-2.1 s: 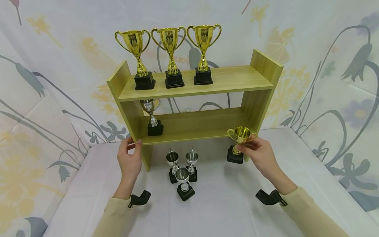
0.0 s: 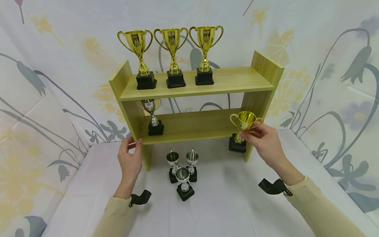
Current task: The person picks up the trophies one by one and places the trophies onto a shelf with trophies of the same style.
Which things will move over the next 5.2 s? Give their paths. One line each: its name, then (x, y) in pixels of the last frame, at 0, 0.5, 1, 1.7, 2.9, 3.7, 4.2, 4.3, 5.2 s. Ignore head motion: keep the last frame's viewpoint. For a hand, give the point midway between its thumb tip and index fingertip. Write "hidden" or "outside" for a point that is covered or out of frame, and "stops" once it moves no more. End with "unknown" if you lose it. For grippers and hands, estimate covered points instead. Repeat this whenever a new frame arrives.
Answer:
gold trophy with black base: (242, 131) (242, 128) (243, 126) (246, 119) (255, 103) (260, 88) (262, 78) (262, 76) (257, 64)
right hand: (242, 131) (242, 128) (243, 126) (246, 119) (253, 102) (258, 86) (262, 74) (262, 73) (258, 59)

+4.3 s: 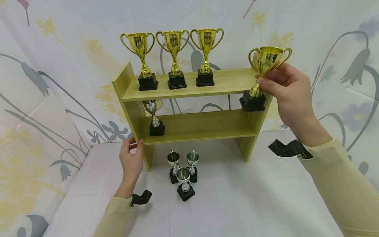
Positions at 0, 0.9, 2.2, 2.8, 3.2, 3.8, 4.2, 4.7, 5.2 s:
gold trophy with black base: (261, 78) (257, 66) (250, 61) (246, 58) (243, 57) (241, 56) stops
right hand: (262, 74) (258, 61) (250, 58) (245, 54) (242, 53) (239, 52) (239, 53) (240, 56) (244, 57)

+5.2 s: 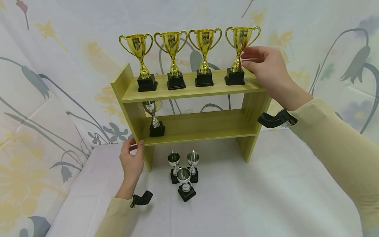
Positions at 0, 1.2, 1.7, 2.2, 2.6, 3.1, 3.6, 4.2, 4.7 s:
right hand: (243, 57) (250, 70) (252, 74) (246, 89) (243, 102) (236, 116) (228, 131) (218, 150) (211, 160)

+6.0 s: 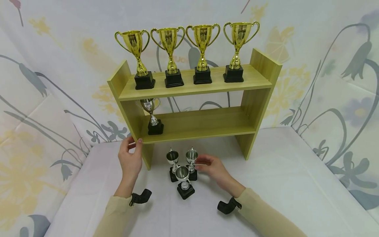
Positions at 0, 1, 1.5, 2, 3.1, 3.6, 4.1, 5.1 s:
silver trophy with black base: (192, 164) (192, 164) (192, 164) (194, 163) (196, 160) (196, 157) (197, 154) (195, 151)
right hand: (197, 163) (192, 165) (192, 165) (194, 164) (196, 159) (196, 157) (197, 154) (195, 148)

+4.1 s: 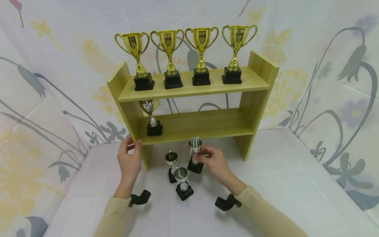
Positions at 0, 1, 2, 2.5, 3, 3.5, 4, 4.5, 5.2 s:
silver trophy with black base: (195, 155) (194, 151) (194, 143) (192, 139) (190, 134) (189, 126) (187, 123) (184, 121) (179, 117)
right hand: (195, 155) (194, 149) (194, 142) (192, 138) (191, 133) (189, 127) (187, 124) (183, 121) (179, 116)

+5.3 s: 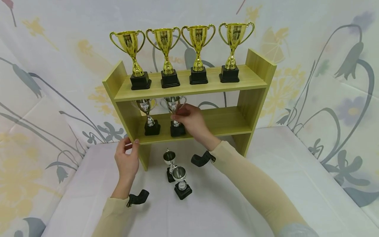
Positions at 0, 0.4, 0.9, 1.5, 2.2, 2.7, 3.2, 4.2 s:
right hand: (176, 115) (174, 114) (173, 113) (172, 113) (174, 113) (177, 112) (182, 114) (186, 128)

